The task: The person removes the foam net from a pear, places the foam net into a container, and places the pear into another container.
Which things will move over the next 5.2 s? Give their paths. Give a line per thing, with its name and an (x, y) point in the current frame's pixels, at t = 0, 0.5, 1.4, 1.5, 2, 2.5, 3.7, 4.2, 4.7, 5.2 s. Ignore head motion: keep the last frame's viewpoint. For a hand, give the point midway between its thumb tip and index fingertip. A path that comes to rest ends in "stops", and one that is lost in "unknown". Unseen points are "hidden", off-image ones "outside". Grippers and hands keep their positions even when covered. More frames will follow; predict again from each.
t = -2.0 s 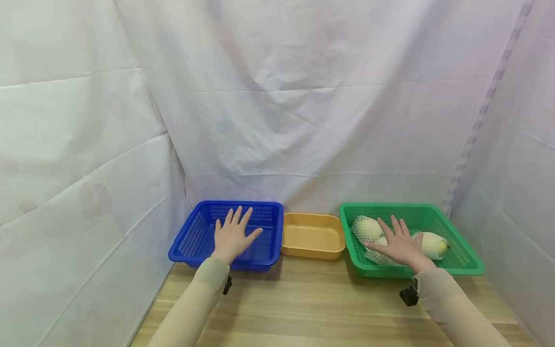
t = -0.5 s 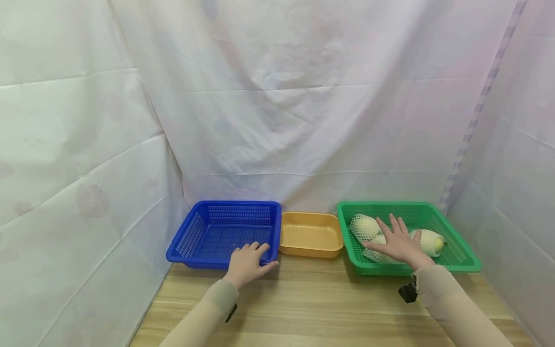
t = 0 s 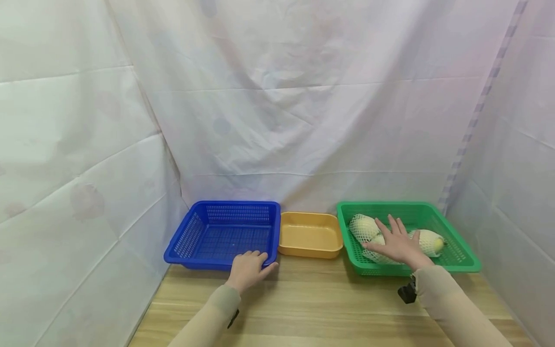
right hand: (372, 233) (373, 232) (381, 235) (382, 236) (382, 240) (383, 245) stops

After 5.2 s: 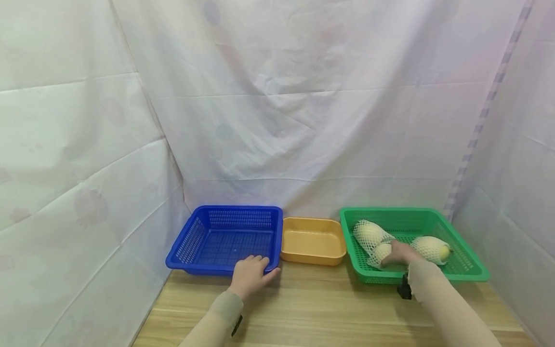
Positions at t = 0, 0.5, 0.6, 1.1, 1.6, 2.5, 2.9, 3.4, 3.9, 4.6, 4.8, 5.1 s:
pale yellow pear: (387, 254) (390, 252) (390, 253) (391, 251) (393, 250) (394, 245) (394, 241) (393, 239) (387, 236) (375, 232) (371, 233) (364, 233)
white foam net: (382, 255) (385, 254) (385, 254) (386, 253) (387, 252) (389, 247) (389, 243) (388, 241) (383, 239) (372, 235) (367, 236) (361, 236)
right hand: (388, 255) (392, 252) (392, 252) (393, 250) (394, 250) (395, 245) (394, 242) (392, 241) (385, 238) (374, 234) (370, 234) (363, 234)

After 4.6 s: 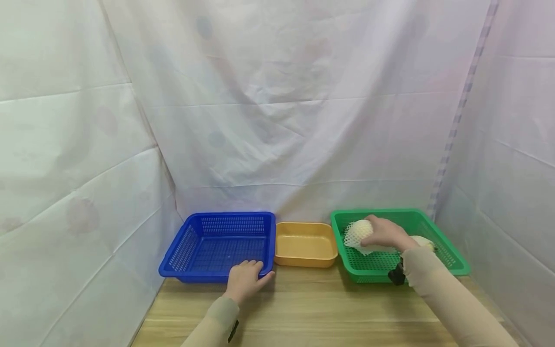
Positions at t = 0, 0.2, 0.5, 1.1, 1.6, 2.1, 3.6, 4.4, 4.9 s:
pale yellow pear: (365, 231) (361, 232) (355, 233) (345, 238) (338, 246) (329, 254) (312, 282) (312, 288) (312, 288)
white foam net: (362, 234) (357, 235) (351, 236) (343, 241) (335, 248) (327, 256) (311, 284) (310, 289) (310, 290)
right hand: (364, 233) (360, 234) (354, 234) (344, 240) (338, 247) (330, 256) (314, 285) (313, 291) (313, 291)

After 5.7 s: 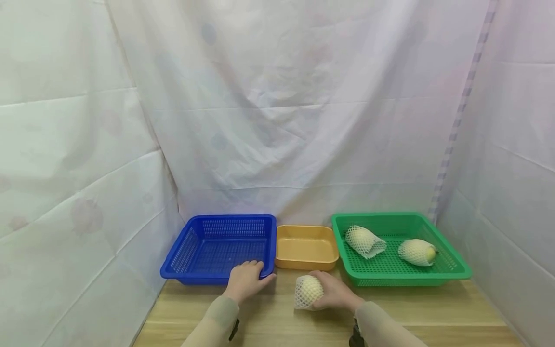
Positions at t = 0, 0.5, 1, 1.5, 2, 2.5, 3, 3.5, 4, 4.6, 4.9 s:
white foam net: (309, 292) (310, 293) (311, 293) (310, 292) (311, 292) (311, 293) (311, 293) (315, 292) (318, 291) (322, 293) (323, 293)
left hand: (269, 274) (278, 270) (293, 282) (295, 288) (294, 291) (295, 294) (300, 292) (308, 292) (313, 293) (319, 297) (320, 298)

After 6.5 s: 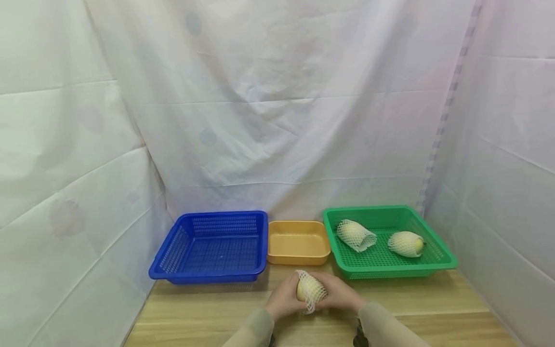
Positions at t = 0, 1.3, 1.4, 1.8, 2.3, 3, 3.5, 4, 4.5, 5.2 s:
pale yellow pear: (309, 290) (305, 288) (305, 288) (304, 288) (303, 288) (301, 288) (298, 289) (294, 288) (289, 289) (285, 293)
left hand: (307, 295) (305, 293) (305, 293) (303, 293) (304, 292) (303, 291) (301, 291) (296, 291) (289, 291) (285, 294)
right hand: (309, 293) (314, 292) (315, 292) (312, 291) (308, 292) (311, 291) (312, 290) (314, 290) (320, 292) (330, 294)

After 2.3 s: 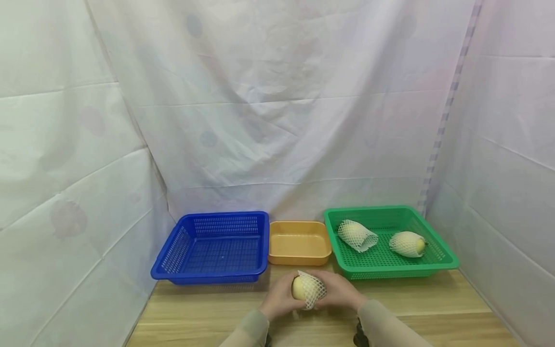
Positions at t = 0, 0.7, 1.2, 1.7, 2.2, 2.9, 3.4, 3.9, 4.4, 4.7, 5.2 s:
pale yellow pear: (304, 288) (302, 288) (299, 289) (295, 289) (291, 289) (286, 293) stops
white foam net: (313, 288) (314, 288) (313, 289) (313, 289) (316, 289) (321, 289) (319, 286) (319, 278) (316, 251) (309, 242) (304, 245)
left hand: (306, 292) (305, 291) (302, 291) (297, 291) (290, 291) (286, 294) stops
right hand: (309, 292) (313, 291) (313, 291) (315, 290) (321, 292) (332, 294) (325, 290) (325, 278) (322, 254) (315, 244) (312, 249)

